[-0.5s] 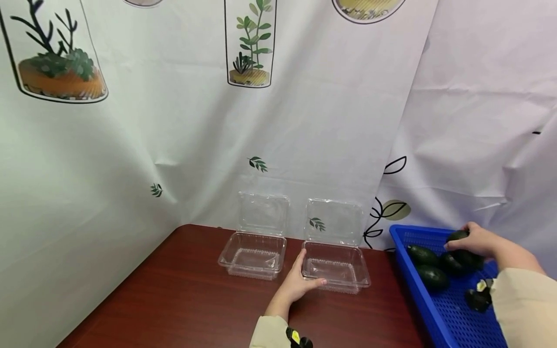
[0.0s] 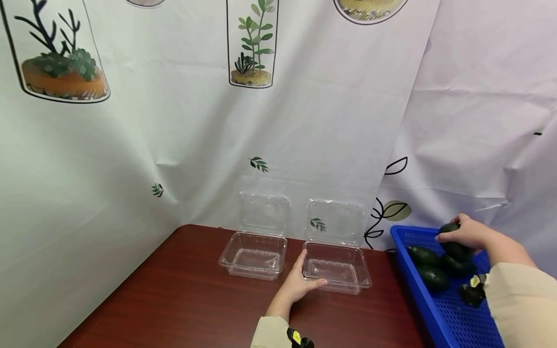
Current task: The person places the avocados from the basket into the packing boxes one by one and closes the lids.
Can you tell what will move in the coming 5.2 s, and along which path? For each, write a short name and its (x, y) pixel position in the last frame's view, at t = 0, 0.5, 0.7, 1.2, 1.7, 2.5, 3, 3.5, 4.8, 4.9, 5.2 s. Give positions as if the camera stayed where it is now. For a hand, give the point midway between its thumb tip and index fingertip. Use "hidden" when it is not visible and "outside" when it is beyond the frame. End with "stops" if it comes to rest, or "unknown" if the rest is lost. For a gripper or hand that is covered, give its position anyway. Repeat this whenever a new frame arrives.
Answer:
dark green avocado: hidden (441, 235) (436, 234) (427, 229) (418, 226) (406, 223) (397, 222) (388, 221) (367, 223) (366, 224) (362, 226)

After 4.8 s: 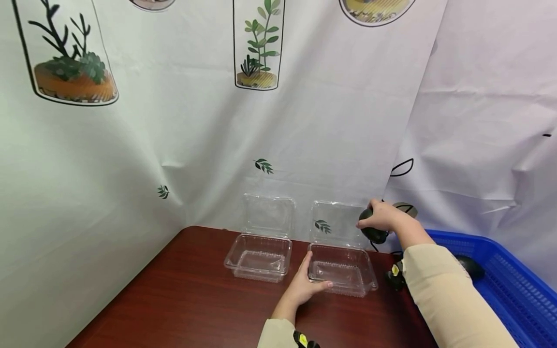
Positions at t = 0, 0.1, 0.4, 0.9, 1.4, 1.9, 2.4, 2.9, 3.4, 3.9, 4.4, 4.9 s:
dark green avocado: (373, 225) (372, 226) (368, 228) (364, 231) (364, 237) (364, 243) (363, 247) (361, 252) (359, 256) (357, 260) (356, 263) (356, 267)
right hand: (361, 221) (360, 221) (356, 222) (353, 226) (353, 232) (353, 240) (352, 243) (351, 248) (348, 253) (347, 256) (346, 259) (346, 265)

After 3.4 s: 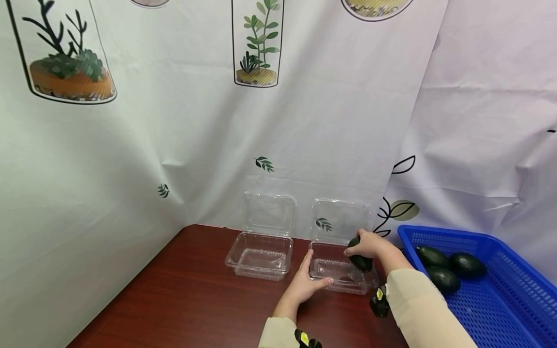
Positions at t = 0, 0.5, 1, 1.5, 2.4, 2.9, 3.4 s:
dark green avocado: (360, 254) (358, 258) (357, 261) (357, 265) stops
right hand: (349, 251) (348, 254) (347, 258) (347, 263) stops

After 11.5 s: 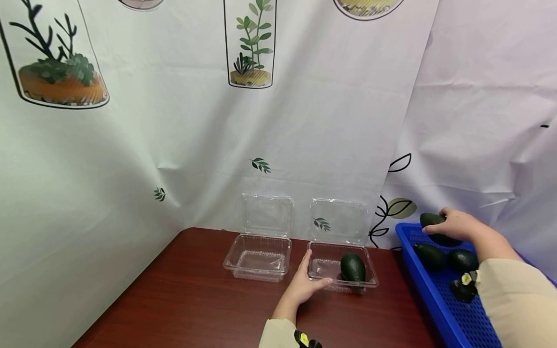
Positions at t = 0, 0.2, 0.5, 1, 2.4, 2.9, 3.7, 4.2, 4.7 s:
dark green avocado: (440, 229) (438, 229) (437, 229) hidden (406, 223) (395, 221) (376, 217) (365, 219) (354, 220)

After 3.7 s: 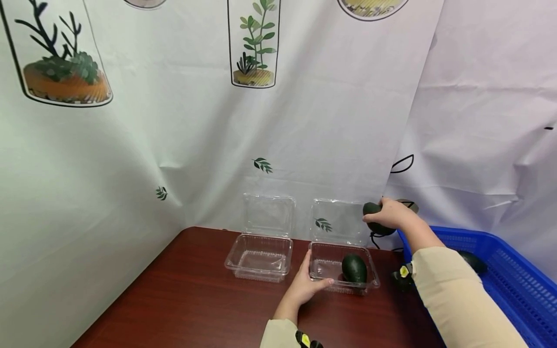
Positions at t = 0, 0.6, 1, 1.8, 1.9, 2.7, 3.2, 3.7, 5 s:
dark green avocado: (379, 218) (367, 220) (356, 221) (349, 223) (348, 224) (337, 240) (334, 245) (331, 251) (325, 265)
right hand: (370, 210) (357, 214) (348, 214) (342, 214) (341, 214) (333, 233) (328, 235) (325, 242) (316, 261)

